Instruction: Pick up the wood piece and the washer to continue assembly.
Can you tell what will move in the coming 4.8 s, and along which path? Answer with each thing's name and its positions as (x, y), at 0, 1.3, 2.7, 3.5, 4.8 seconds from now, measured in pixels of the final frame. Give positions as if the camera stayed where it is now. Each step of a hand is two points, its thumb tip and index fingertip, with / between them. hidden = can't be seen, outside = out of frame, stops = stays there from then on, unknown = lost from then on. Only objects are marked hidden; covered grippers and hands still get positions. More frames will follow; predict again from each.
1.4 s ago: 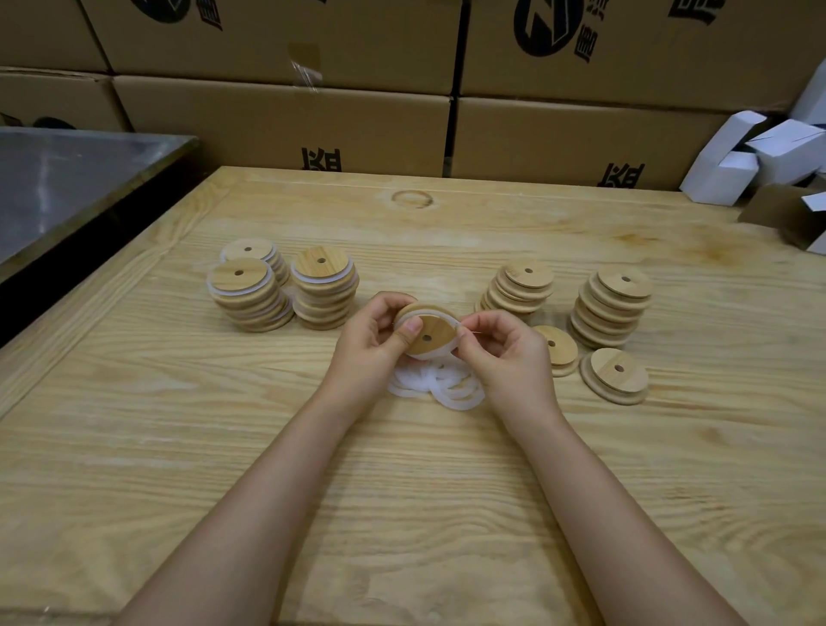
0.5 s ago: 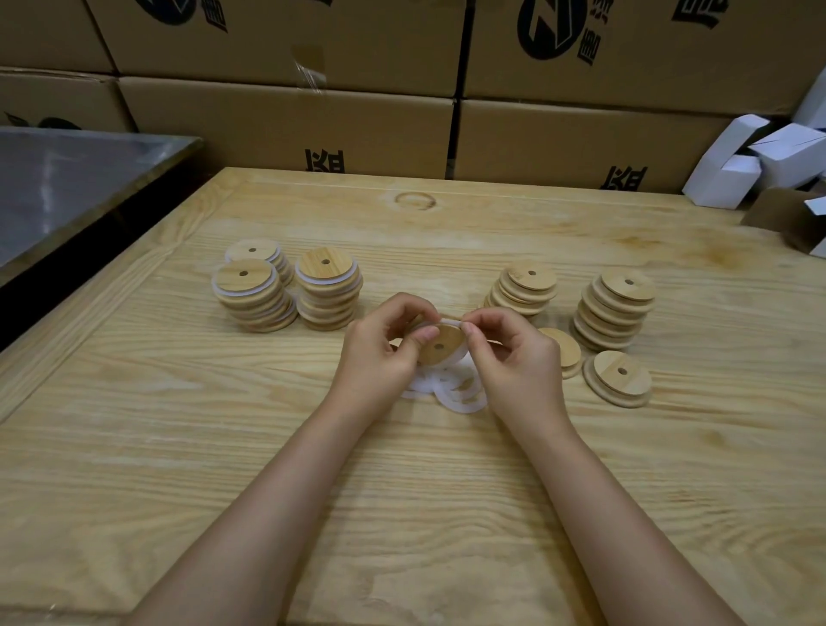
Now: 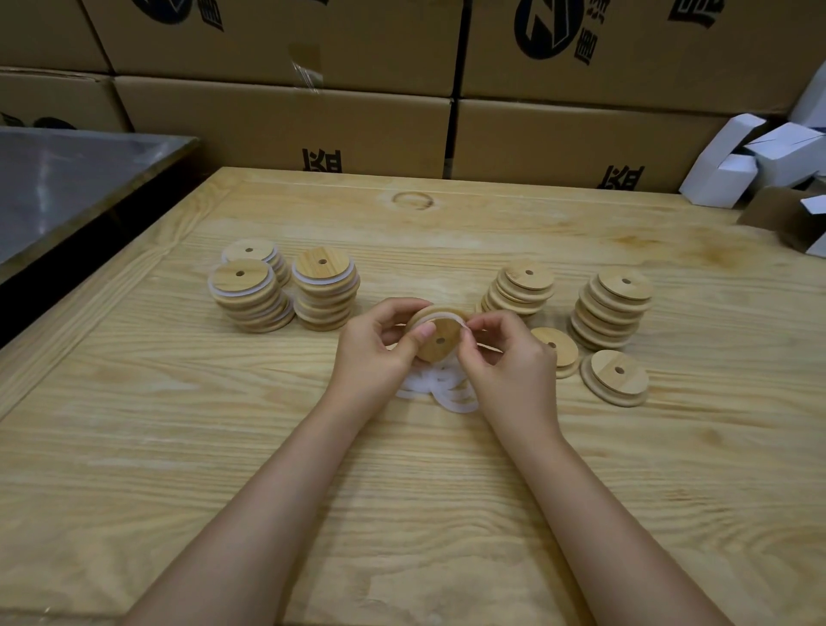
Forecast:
round wooden lid with hole: (438, 336) (435, 338) (435, 337) (430, 342) (409, 344)
white silicone washer ring: (439, 338) (436, 340) (436, 339) (430, 342) (409, 345)
left hand: (431, 325)/(432, 300) (428, 323)/(431, 316) (426, 325)/(432, 308) (416, 320)/(424, 311) (408, 317)/(429, 328)
right hand: (464, 332)/(465, 326) (461, 331)/(460, 326) (464, 329)/(463, 329) (459, 332)/(463, 344) (445, 340)/(445, 341)

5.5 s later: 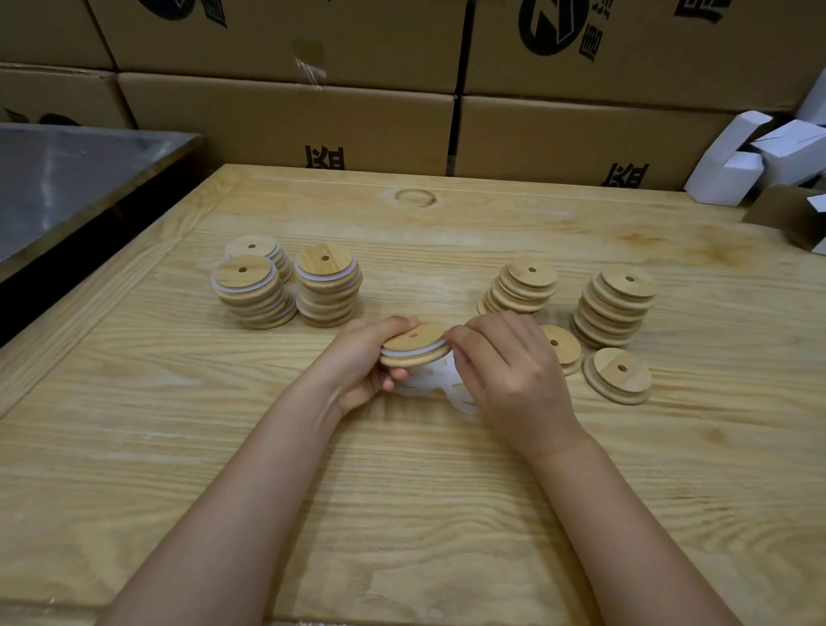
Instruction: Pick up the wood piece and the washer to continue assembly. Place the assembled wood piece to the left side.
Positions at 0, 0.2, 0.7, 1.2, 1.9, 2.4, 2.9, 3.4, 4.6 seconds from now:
round wooden lid with hole: (414, 343) (411, 345) (409, 345) (424, 327) (440, 340) (435, 340) (426, 331) (371, 354) (294, 345)
white silicone washer ring: (414, 345) (411, 345) (409, 346) (424, 327) (442, 340) (435, 339) (426, 331) (371, 355) (294, 348)
left hand: (418, 320)/(428, 334) (415, 321)/(429, 334) (413, 316)/(433, 332) (412, 295)/(423, 284) (423, 317)/(444, 297) (433, 332)/(442, 313) (424, 318)/(432, 306) (377, 339)/(388, 328) (400, 338)/(383, 348)
right hand: (470, 331)/(459, 330) (465, 336)/(456, 333) (462, 332)/(452, 335) (466, 325)/(461, 320) (472, 333)/(470, 342) (468, 334)/(468, 340) (454, 346)/(457, 350) (471, 331)/(462, 349) (519, 344)/(555, 317)

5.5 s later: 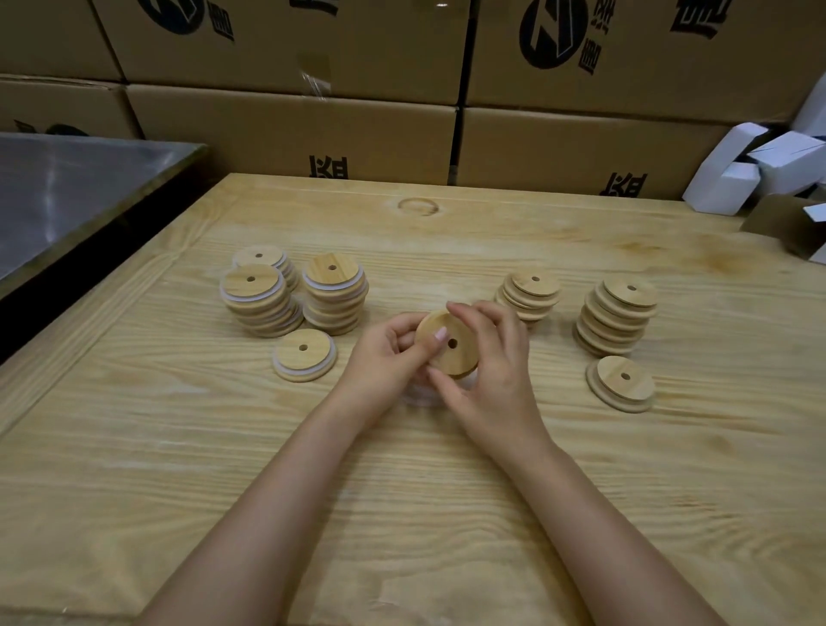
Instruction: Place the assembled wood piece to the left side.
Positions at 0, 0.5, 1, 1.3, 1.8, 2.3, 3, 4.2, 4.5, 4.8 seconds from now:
round wooden lid with hole: (449, 343) (414, 321) (416, 328) (418, 332) (448, 347) (449, 355) (447, 354) (435, 338) (434, 333) (448, 337)
white silicone washer ring: hidden hidden hidden hidden (453, 354) (451, 355) (449, 359) (437, 340) (434, 335) (448, 340)
left hand: (444, 333)/(451, 319) (410, 314)/(412, 303) (414, 320)/(415, 310) (416, 320)/(420, 296) (442, 331)/(439, 332) (442, 335)/(433, 337) (432, 337)/(426, 339) (414, 330)/(428, 318) (415, 324)/(424, 313) (432, 344)/(436, 319)
right hand: (426, 363)/(452, 305) (459, 351)/(473, 325) (488, 369)/(476, 354) (495, 355)/(490, 353) (470, 334)/(470, 332) (471, 335)/(471, 333) (473, 334)/(473, 332) (468, 336)/(467, 333) (466, 333)/(467, 333) (476, 331)/(476, 329)

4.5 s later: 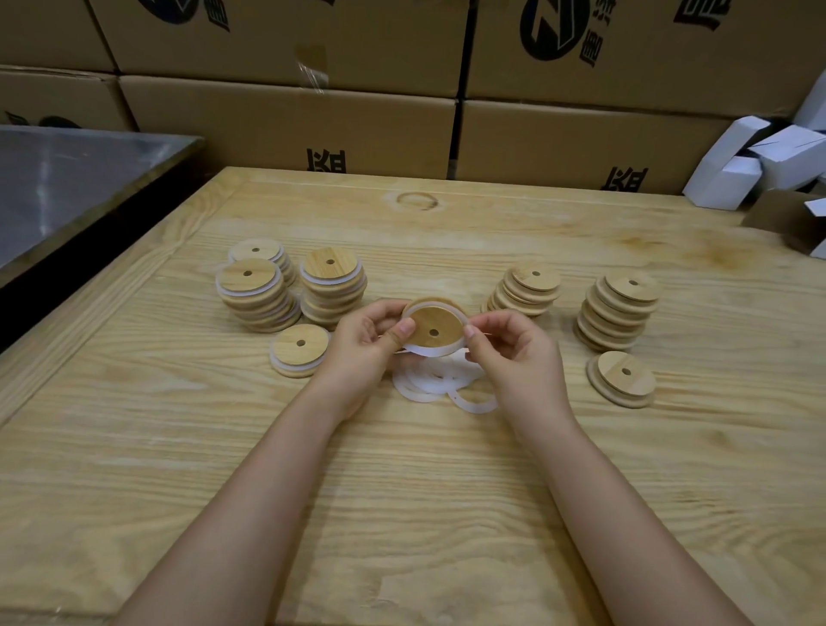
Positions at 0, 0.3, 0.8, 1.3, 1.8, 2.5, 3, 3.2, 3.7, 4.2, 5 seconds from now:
round wooden lid with hole: (434, 328) (447, 332) (441, 336) (436, 333) (438, 352) (435, 347) stops
white silicone washer ring: (434, 330) (448, 335) (441, 342) (437, 338) (439, 357) (435, 351) (432, 352) (431, 355) (437, 353) (434, 344) (434, 346)
left hand: (414, 320)/(424, 308) (432, 339)/(436, 314) (433, 340)/(433, 322) (425, 341)/(426, 325) (446, 343)/(444, 322) (431, 338)/(431, 323) (434, 339)/(432, 320) (439, 343)/(436, 331) (439, 344)/(427, 335) (428, 342)/(424, 327) (434, 336)/(437, 315)
right hand: (466, 328)/(467, 328) (477, 326)/(476, 324) (467, 337)/(470, 333) (468, 331)/(470, 329) (462, 337)/(459, 333) (462, 337)/(466, 339) (456, 344)/(456, 341) (452, 344)/(452, 338) (463, 335)/(460, 330) stops

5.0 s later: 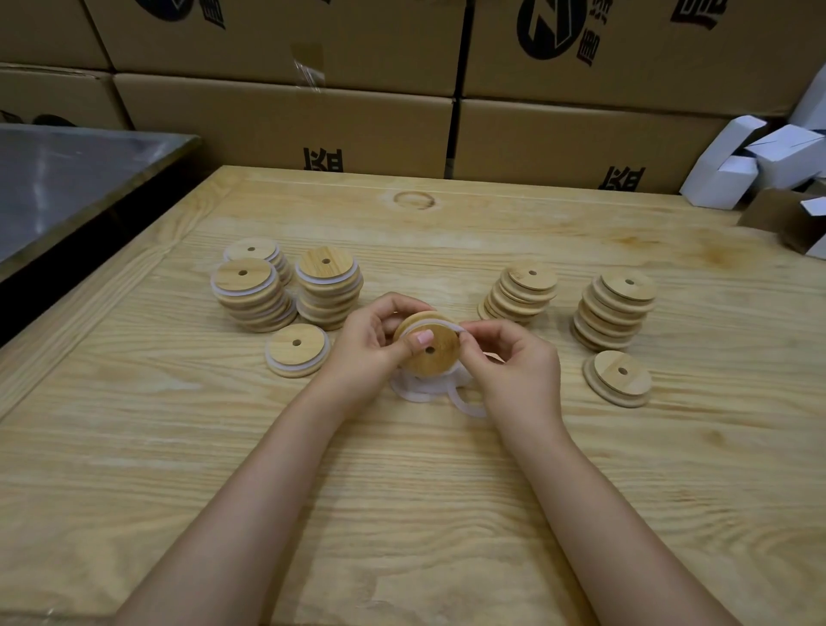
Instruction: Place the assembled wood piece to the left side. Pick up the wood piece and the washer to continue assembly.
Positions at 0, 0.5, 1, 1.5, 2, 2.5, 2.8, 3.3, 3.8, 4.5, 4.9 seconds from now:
round wooden lid with hole: (429, 345) (423, 335) (419, 338) (415, 345) (412, 351) (366, 332) (290, 330) (289, 332) stops
white silicone washer ring: (430, 346) (423, 338) (419, 338) (416, 346) (412, 349) (366, 333) (291, 330) (290, 334) (290, 336) stops
round wooden lid with hole: (618, 377) (618, 377) (618, 377) (618, 377) (618, 377) (618, 377) (618, 377) (618, 377) (599, 366) (575, 354) (463, 354)
left hand: (429, 335)/(432, 314) (426, 330)/(425, 308) (421, 315)/(434, 313) (403, 322)/(437, 325) (407, 329)/(438, 338) (371, 311)/(380, 300) (276, 309)/(280, 293) (277, 314)/(273, 308) (301, 301)/(299, 299) (416, 337)/(414, 343) (448, 334)/(458, 319)
right hand: (458, 336)/(454, 331) (450, 338)/(454, 332) (452, 341)/(452, 345) (449, 342)/(444, 338) (463, 339)/(455, 339) (453, 350)/(438, 335) (473, 341)/(460, 335) (494, 337)/(482, 331) (581, 320)/(613, 302) (561, 343)/(607, 309) (446, 364)/(468, 322)

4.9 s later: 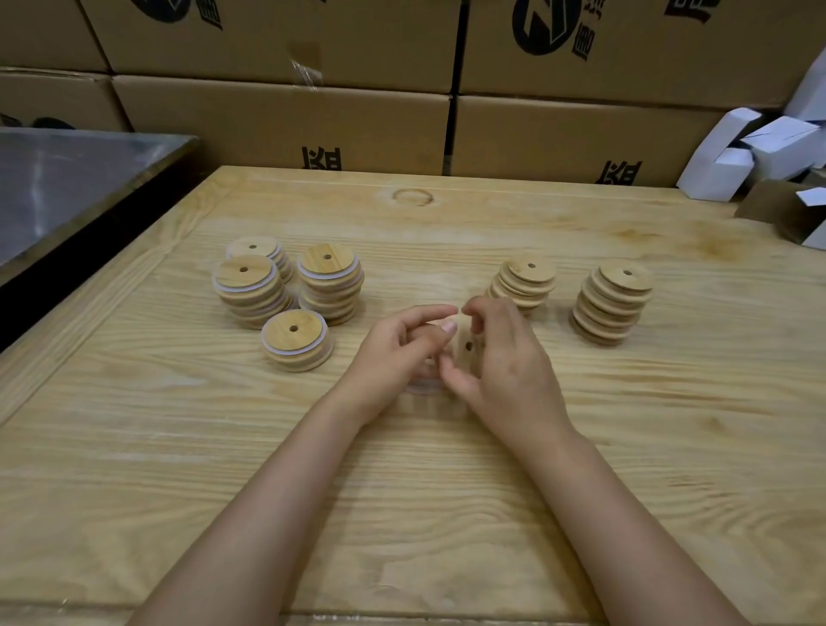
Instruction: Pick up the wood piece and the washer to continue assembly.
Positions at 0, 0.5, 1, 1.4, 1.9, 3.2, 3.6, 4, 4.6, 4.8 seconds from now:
round wooden lid with hole: (465, 345) (435, 321) (440, 331) (443, 333) (448, 342) (446, 340) (447, 338) (451, 335) (437, 325) (435, 323)
white silicone washer ring: (476, 383) (476, 383) (464, 388) (447, 346) (448, 346) (447, 342) (448, 342) (451, 339) (437, 326) (437, 324)
left hand: (449, 326)/(459, 311) (424, 311)/(431, 284) (432, 322)/(446, 294) (457, 324)/(462, 306) (435, 319)/(433, 322) (422, 325)/(415, 332) (417, 334)/(414, 336) (433, 337)/(418, 319) (415, 327)/(422, 321) (413, 326)/(421, 319)
right hand: (448, 356)/(469, 314) (480, 360)/(465, 340) (467, 365)/(459, 358) (456, 329)/(463, 327) (463, 324)/(468, 321) (468, 323)/(468, 319) (469, 320)/(471, 320) (474, 321)/(476, 319) (465, 327)/(468, 329) (468, 326)/(471, 328)

